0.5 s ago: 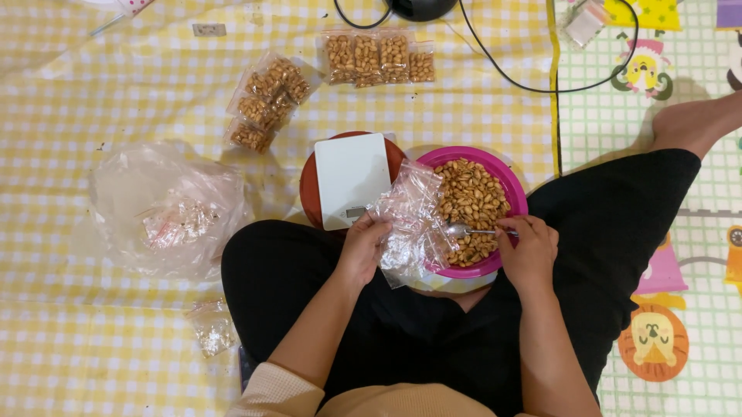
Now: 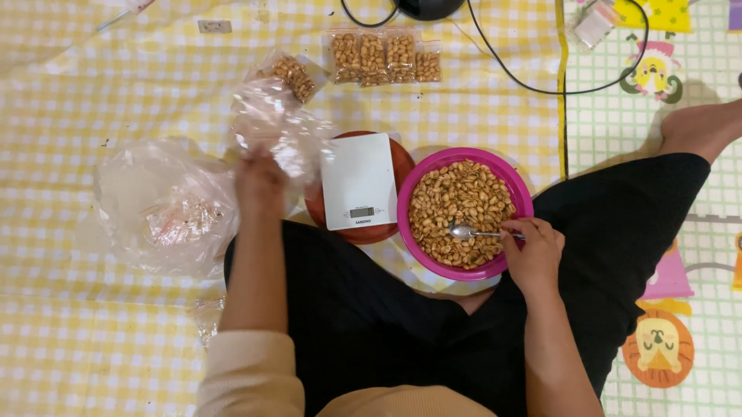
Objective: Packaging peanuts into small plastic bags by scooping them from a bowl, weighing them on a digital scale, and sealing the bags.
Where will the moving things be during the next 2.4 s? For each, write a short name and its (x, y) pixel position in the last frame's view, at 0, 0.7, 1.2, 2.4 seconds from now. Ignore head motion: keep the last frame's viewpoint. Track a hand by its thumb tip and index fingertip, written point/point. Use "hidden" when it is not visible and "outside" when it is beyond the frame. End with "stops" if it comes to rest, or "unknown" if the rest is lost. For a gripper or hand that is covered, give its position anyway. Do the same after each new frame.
bunch of empty clear plastic bags: (279, 127) (369, 165) (430, 189) (377, 180)
left hand: (266, 154)/(256, 150) (349, 176)/(341, 167) (414, 202)/(407, 196) (367, 202)/(355, 187)
right hand: (503, 232)/(505, 226) (492, 221)/(490, 212) (460, 226)/(481, 208) (491, 240)/(498, 242)

